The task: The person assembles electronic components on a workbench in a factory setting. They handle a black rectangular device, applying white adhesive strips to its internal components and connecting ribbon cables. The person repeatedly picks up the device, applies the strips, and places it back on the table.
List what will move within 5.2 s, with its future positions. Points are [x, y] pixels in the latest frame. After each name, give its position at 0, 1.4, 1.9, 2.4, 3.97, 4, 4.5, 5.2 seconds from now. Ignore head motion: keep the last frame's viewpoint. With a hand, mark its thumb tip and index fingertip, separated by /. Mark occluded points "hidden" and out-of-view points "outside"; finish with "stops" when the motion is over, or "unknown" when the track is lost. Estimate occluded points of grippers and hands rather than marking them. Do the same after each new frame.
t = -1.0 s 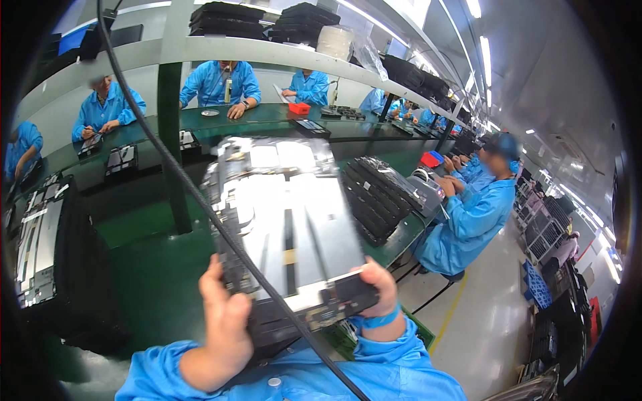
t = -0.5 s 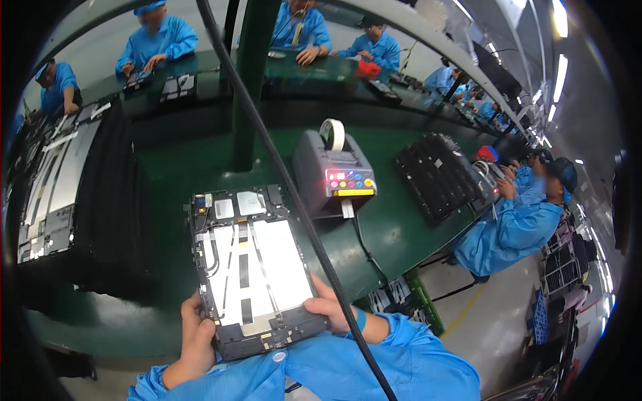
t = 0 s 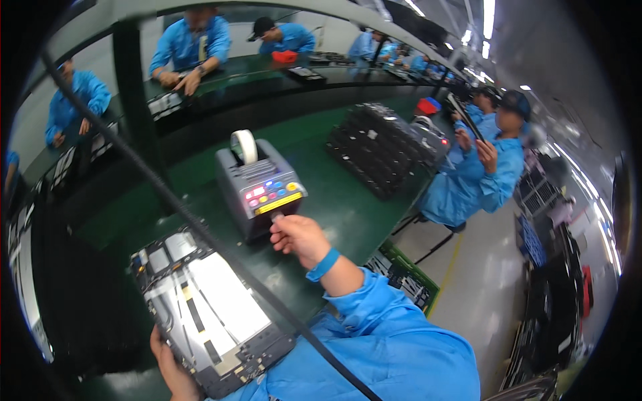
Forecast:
white adhesive strip: hidden [209, 251] [130, 258] [143, 250] hidden hidden [162, 271] [167, 273]
white adhesive strip: hidden [218, 249] [130, 250] [138, 238] [152, 246] [152, 246] [148, 250] [173, 281]
left hand: [157, 344]/[158, 323] [155, 308]/[145, 296] [160, 309]/[150, 288] [158, 311]/[153, 284] [160, 307]/[159, 280] [159, 306]/[158, 280] [158, 308]/[157, 278] [165, 306]/[155, 280]
right hand: [276, 217]/[273, 231] [230, 287]/[216, 257] [157, 272]/[137, 256] [166, 265]/[154, 245] [159, 259]/[171, 251] [159, 260]/[170, 251] [174, 265]/[154, 258] [188, 291]/[183, 284]

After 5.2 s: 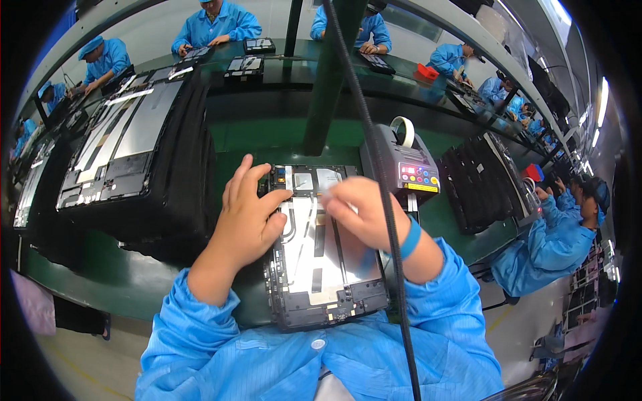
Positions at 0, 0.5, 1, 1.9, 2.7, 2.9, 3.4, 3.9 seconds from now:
white adhesive strip: [325, 197] [371, 241] [393, 172] [349, 193] [347, 188] [346, 189] [345, 190] [350, 189]
left hand: [284, 220]/[285, 195] [359, 247]/[358, 236] [339, 206]/[350, 189] [330, 192]/[337, 185] [325, 192]/[340, 194] [323, 190]/[341, 195] [319, 189]/[338, 194] [297, 239]/[304, 187]
right hand: [330, 213]/[325, 207] [374, 236]/[373, 226] [385, 198]/[385, 183] [354, 190]/[357, 189] [349, 188]/[355, 192] [351, 186]/[358, 194] [354, 183]/[362, 186] [377, 223]/[373, 212]

